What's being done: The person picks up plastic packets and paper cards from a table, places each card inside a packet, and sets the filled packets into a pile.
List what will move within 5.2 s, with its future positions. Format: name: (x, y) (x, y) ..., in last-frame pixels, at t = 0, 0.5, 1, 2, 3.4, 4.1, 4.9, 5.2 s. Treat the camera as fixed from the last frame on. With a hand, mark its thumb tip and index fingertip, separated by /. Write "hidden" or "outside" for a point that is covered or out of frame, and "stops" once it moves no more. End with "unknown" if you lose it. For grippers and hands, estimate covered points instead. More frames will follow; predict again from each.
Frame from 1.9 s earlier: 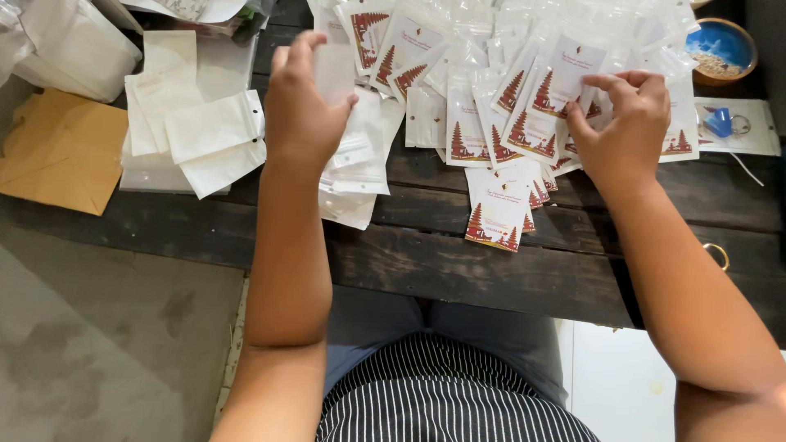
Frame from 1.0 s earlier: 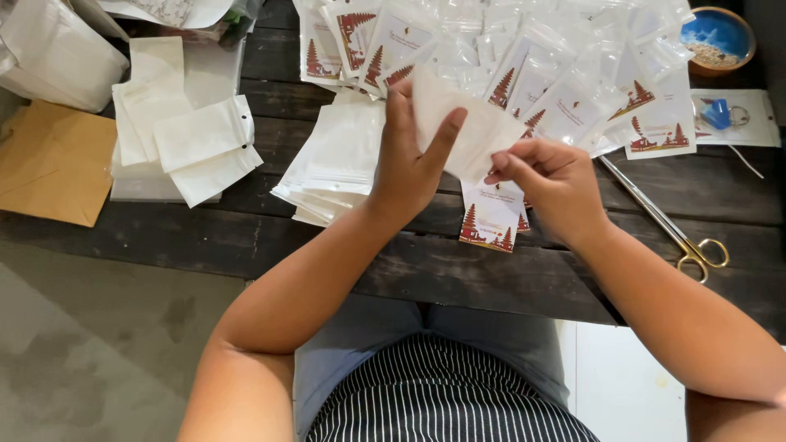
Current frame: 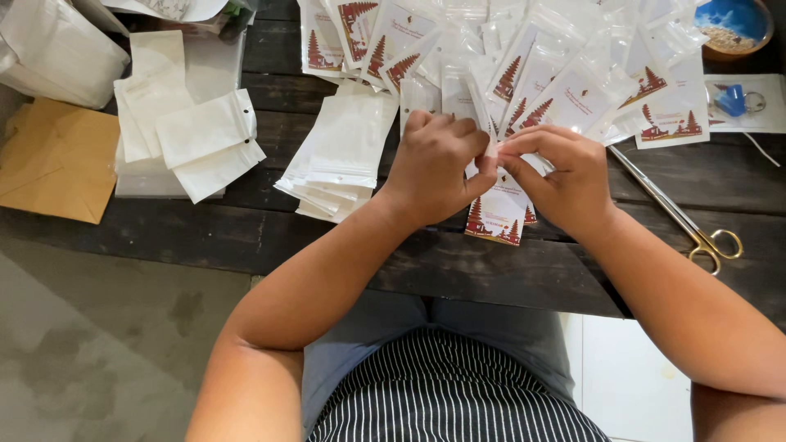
white and clear plastic zip packet: (480, 108) (460, 119) (498, 127) (488, 168) (471, 187) (474, 125) (463, 113) (459, 110)
white card with red temple print: (497, 212) (497, 212) (497, 212) (497, 212) (497, 212) (497, 212) (499, 207) (510, 202)
left hand: (490, 159)/(477, 162) (485, 163)/(470, 171) (497, 168)/(502, 86) (492, 207)/(506, 125) (508, 178)/(503, 199) (484, 170)/(520, 101) (495, 136)/(463, 73) (499, 137)/(463, 71)
right hand: (497, 155)/(500, 152) (497, 150)/(506, 156) (522, 137)/(541, 122) (508, 177)/(508, 177) (499, 202)/(515, 189) (512, 162)/(495, 143) (501, 221)/(508, 162) (528, 183)/(526, 182)

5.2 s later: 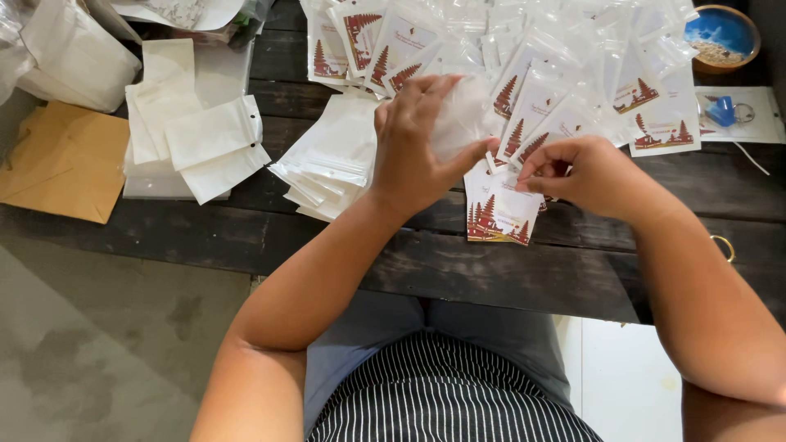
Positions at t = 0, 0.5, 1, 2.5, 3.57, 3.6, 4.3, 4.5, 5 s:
white and clear plastic zip packet: (457, 117) (453, 109) (454, 107) (456, 130) (454, 134) (454, 134) (479, 162) (478, 162) (489, 131)
white card with red temple print: (506, 206) (516, 206) (529, 131) (537, 108) (499, 124) (499, 124) (477, 159) (474, 159) (479, 138)
left hand: (495, 142)/(461, 80) (488, 132)/(450, 74) (486, 131)/(448, 71) (488, 156)/(475, 98) (480, 172)/(472, 93) (480, 170)/(470, 91) (503, 199)/(504, 123) (504, 192)/(504, 121) (471, 147)/(480, 81)
right hand: (524, 188)/(522, 187) (520, 214)/(526, 175) (538, 132)/(538, 130) (524, 136)/(555, 79) (527, 145)/(548, 91) (534, 138)/(550, 95) (522, 137)/(520, 190) (528, 136)/(519, 194) (475, 188)/(486, 189)

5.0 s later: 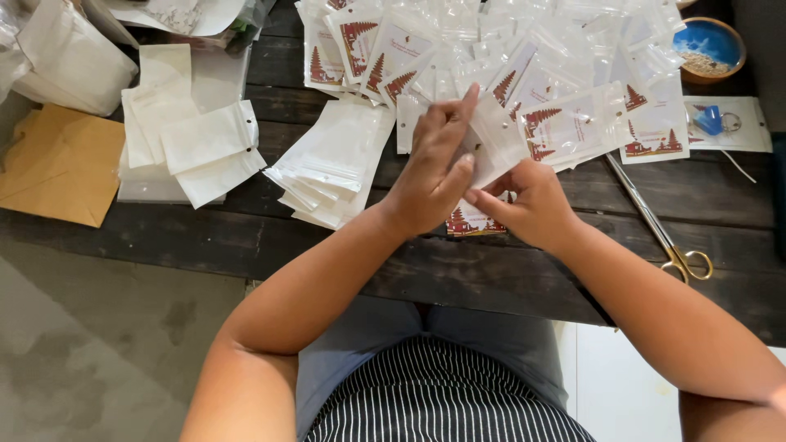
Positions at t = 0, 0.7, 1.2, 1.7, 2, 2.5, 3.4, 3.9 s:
white and clear plastic zip packet: (484, 138) (541, 107) (543, 28) (560, 19) (563, 20) (559, 30) (552, 56) (552, 56)
white card with red temple print: (474, 145) (541, 117) (543, 38) (561, 29) (562, 30) (559, 42) (555, 65) (555, 65)
white and clear plastic zip packet: (338, 145) (338, 145) (338, 145) (338, 145) (338, 145) (322, 134) (464, 50) (477, 82)
left hand: (466, 153)/(475, 89) (486, 207)/(491, 189) (487, 209)/(495, 189) (457, 140)/(458, 109) (352, 126)/(309, 105) (336, 121)/(300, 101) (430, 40)/(399, 25) (432, 77)/(428, 91)
right hand: (470, 194)/(481, 194) (519, 159)/(548, 89) (526, 80)/(534, 61) (539, 66)/(535, 34) (539, 64)/(546, 53) (531, 68)/(552, 64) (546, 70)/(521, 79) (528, 96)/(535, 87)

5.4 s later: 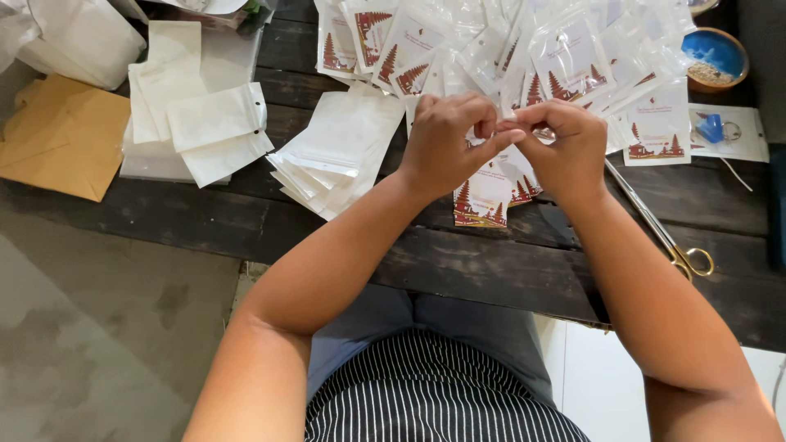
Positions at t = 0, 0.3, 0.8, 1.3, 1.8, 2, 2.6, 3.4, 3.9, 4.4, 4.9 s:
white and clear plastic zip packet: (506, 96) (525, 85) (502, 84) (493, 101) (498, 117) (498, 120) (495, 131) (467, 83) (464, 85) (466, 125) (463, 92)
white card with red temple print: (483, 195) (483, 195) (483, 195) (483, 195) (483, 195) (483, 195) (483, 195) (506, 194) (541, 96) (515, 94) (549, 64)
left hand: (518, 137)/(486, 139) (508, 118)/(493, 129) (497, 115)/(480, 133) (509, 137)/(498, 99) (515, 143)/(531, 78) (517, 137)/(534, 78) (491, 155)/(517, 94) (499, 106)/(460, 40) (496, 102)/(470, 55) (507, 120)/(510, 95) (493, 113)/(469, 55)
right hand: (501, 123)/(512, 116) (499, 126)/(511, 119) (498, 121)/(510, 122) (515, 112)/(532, 116) (512, 119)/(544, 122) (523, 121)/(514, 129) (491, 142)/(499, 122) (515, 195)/(548, 176) (557, 93)/(563, 98) (498, 135)/(542, 65) (531, 98)/(559, 59)

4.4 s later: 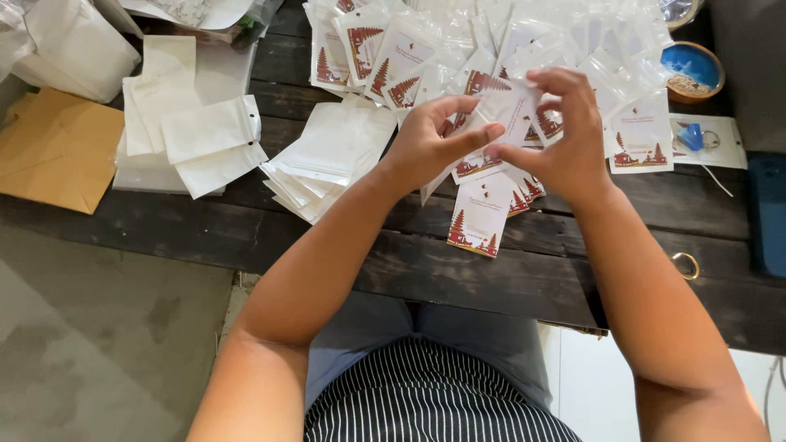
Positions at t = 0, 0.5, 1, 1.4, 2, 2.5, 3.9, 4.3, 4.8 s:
white and clear plastic zip packet: (457, 138) (454, 106) (454, 112) (456, 124) (459, 126) (461, 124) (489, 155) (492, 139) (487, 104)
white card with red temple print: (504, 108) (535, 79) (513, 105) (503, 119) (498, 121) (484, 118) (483, 154) (485, 144) (476, 114)
left hand: (496, 132)/(499, 108) (483, 125)/(459, 70) (483, 137)/(469, 73) (480, 148)/(479, 88) (487, 157)/(485, 87) (491, 151)/(480, 77) (507, 180)/(520, 128) (512, 174)/(514, 94) (463, 131)/(466, 60)
right hand: (488, 146)/(529, 80) (519, 111)/(544, 74) (514, 125)/(526, 89) (508, 134)/(511, 108) (506, 146)/(532, 67) (516, 115)/(519, 109) (488, 149)/(504, 125) (503, 117)/(497, 115) (474, 155)/(469, 146)

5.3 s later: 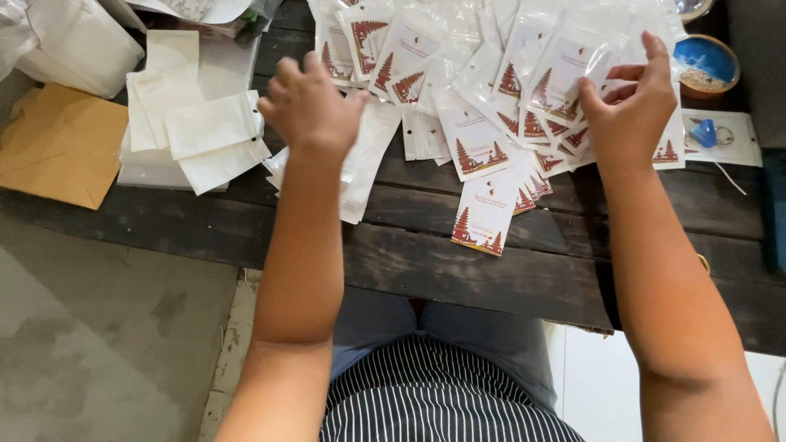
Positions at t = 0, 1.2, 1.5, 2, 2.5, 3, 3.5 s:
white and clear plastic zip packet: (350, 141) (462, 103) (455, 100) (489, 93) (460, 106) (497, 74) (517, 93)
white and clear plastic zip packet: hidden (439, 117) (403, 126) (335, 133) stops
left hand: (367, 92)/(310, 59) (430, 75)/(414, 78) (426, 81)/(387, 68) (405, 66)/(363, 39) (443, 142)/(437, 78) (479, 114)/(437, 52) (497, 138)/(473, 146)
right hand: (584, 78)/(647, 34) (473, 150)/(475, 161) (492, 128)/(484, 130) (536, 123)/(530, 96) (503, 126)/(505, 97) (517, 110)/(520, 113) (486, 146)/(497, 141)

